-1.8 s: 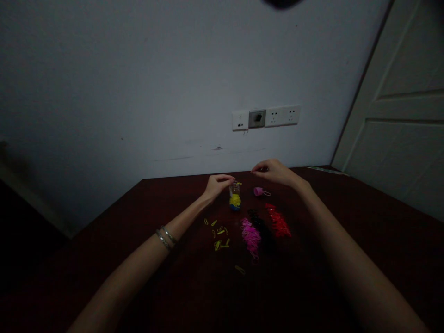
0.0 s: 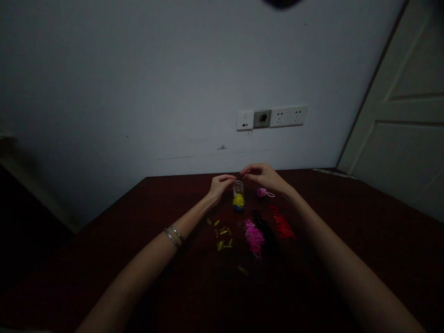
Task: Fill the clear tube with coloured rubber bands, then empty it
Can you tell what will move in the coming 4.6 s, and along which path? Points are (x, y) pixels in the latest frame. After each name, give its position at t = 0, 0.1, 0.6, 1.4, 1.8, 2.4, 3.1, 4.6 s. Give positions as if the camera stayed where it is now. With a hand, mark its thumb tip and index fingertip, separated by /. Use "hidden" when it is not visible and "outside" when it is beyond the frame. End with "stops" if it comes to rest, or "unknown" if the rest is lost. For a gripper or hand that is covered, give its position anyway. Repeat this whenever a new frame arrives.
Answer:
left hand: (235, 181)/(236, 180) (235, 180)/(236, 179) (212, 186)/(213, 185) (208, 192)/(210, 190) (208, 193)/(211, 192) stops
right hand: (245, 177)/(241, 176) (247, 176)/(242, 176) (240, 216)/(228, 219) (233, 237)/(224, 239) (219, 224)/(211, 224) (219, 233)/(213, 232) (224, 249)/(216, 230) (229, 188)/(227, 188)

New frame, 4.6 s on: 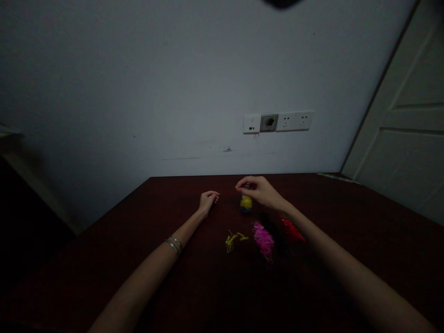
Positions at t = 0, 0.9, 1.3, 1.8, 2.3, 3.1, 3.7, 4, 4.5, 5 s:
bunch of yellow rubber bands: (230, 241) (230, 241) (230, 241) (230, 241) (231, 239) (234, 213) (246, 179) (246, 183) (246, 186) (247, 198)
left hand: (216, 196)/(219, 196) (215, 196)/(219, 195) (217, 196)/(219, 195) (227, 256)/(235, 232) (232, 249)/(234, 238) (234, 212)/(235, 214) (247, 177)/(247, 178) (247, 181)/(246, 181) stops
right hand: (239, 190)/(236, 190) (249, 180)/(248, 180) (266, 185)/(264, 186) (292, 205)/(290, 205) (293, 209)/(288, 208) (292, 211)/(286, 209) (292, 211)/(285, 209) stops

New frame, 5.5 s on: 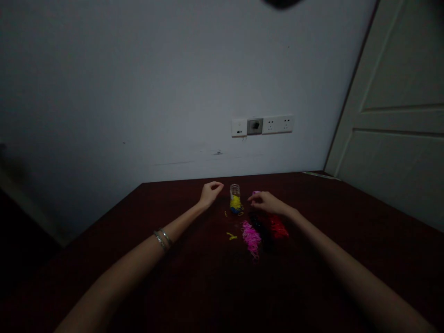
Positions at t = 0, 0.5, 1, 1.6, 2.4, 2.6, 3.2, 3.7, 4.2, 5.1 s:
small clump of yellow rubber bands: (232, 237) (232, 237) (232, 237) (232, 237) (232, 237) (232, 237) (232, 237) (232, 237) (233, 214) (235, 179)
yellow rubber band: (225, 214) (226, 215) (226, 213) (218, 168) (235, 178) hidden hidden hidden hidden hidden
yellow rubber band: (242, 207) (243, 207) (243, 207) (243, 178) (239, 176) (238, 176) hidden hidden hidden hidden
left hand: (223, 186)/(224, 186) (228, 216)/(230, 214) (222, 214)/(228, 212) (218, 170)/(218, 166) (234, 184)/(238, 178) (232, 181)/(234, 176) (230, 181)/(231, 178) (225, 180)/(227, 178) (223, 181)/(225, 179) (225, 185)/(227, 183)
right hand: (254, 204)/(248, 202) (245, 209)/(241, 210) (244, 206)/(244, 208) (244, 178)/(244, 181) (240, 176)/(240, 179) (238, 177)/(238, 180) (237, 178)/(237, 180) (238, 240)/(233, 241) (237, 236)/(231, 241) (236, 181)/(235, 177)

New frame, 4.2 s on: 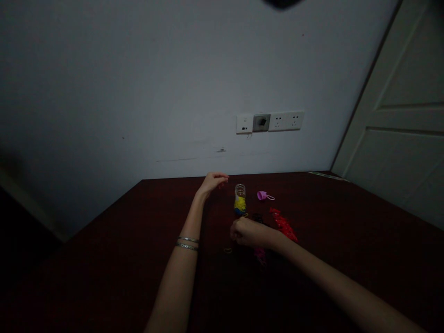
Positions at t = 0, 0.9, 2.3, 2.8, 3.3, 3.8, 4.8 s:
small clump of yellow rubber bands: (238, 216) (240, 179) hidden hidden hidden hidden hidden
yellow rubber band: (228, 251) (228, 251) (228, 251) (228, 251) (228, 251) (229, 250) (236, 184)
yellow rubber band: (245, 215) (245, 215) (245, 215) (245, 215) (245, 216) (253, 202) (244, 184)
left hand: (227, 180)/(228, 178) (229, 184)/(231, 182) (230, 171)/(231, 172) (222, 235)/(225, 233) (223, 253)/(224, 248) (223, 251)/(226, 253) (232, 184)/(235, 186)
right hand: (242, 238)/(235, 243) (242, 180)/(240, 177) (255, 207)/(251, 207) (251, 216)/(248, 215) (250, 215)/(248, 216) (258, 202)/(257, 204) (246, 183)/(243, 186)

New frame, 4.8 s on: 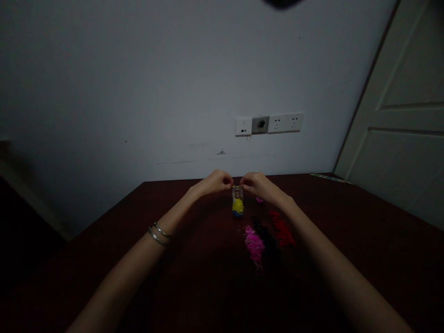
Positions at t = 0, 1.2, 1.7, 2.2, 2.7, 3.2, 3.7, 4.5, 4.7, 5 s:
small bunch of pink rubber bands: (250, 234) (250, 234) (250, 234) (252, 242) (251, 240) (251, 238) (250, 236) (251, 237) (249, 234) (246, 222)
left hand: (229, 186)/(232, 189) (234, 159)/(234, 165) (254, 226)/(252, 226) (261, 263)/(262, 242) (254, 250)/(251, 246) (253, 245)/(255, 246) (252, 238)/(255, 236) (252, 240)/(257, 241) (250, 237)/(253, 238) (249, 223)/(248, 224)
right hand: (243, 186)/(240, 188) (252, 179)/(247, 179) (262, 199)/(258, 198) (269, 210)/(262, 208) (270, 210)/(263, 208) (269, 210)/(262, 210) (258, 203)/(253, 200) (248, 209)/(244, 190) (249, 207)/(244, 189) (250, 205)/(246, 188)

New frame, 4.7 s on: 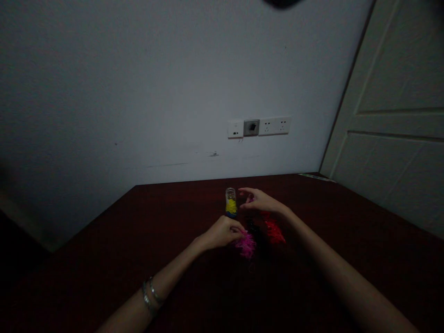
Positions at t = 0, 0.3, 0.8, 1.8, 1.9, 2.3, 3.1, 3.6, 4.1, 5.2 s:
small bunch of pink rubber bands: (242, 234) (239, 222) (229, 182) (232, 187) (232, 188) (232, 190) (231, 204) stops
pink rubber band: hidden hidden hidden hidden hidden (239, 219) (239, 219) (239, 218) (240, 218) (242, 189)
left hand: (244, 237)/(247, 238) (242, 223)/(241, 225) (232, 182)/(231, 181) (233, 190)/(233, 187) (233, 190)/(233, 187) (231, 188)/(232, 187) (229, 187)/(229, 186) (232, 204)/(235, 193) stops
right hand: (242, 208)/(237, 190) (243, 205)/(239, 189) (243, 204)/(239, 189) (240, 199)/(233, 187) (239, 198)/(233, 187) (241, 196)/(233, 188) (241, 215)/(239, 214) (241, 219)/(240, 218) (243, 218)/(241, 221) (246, 188)/(246, 191)

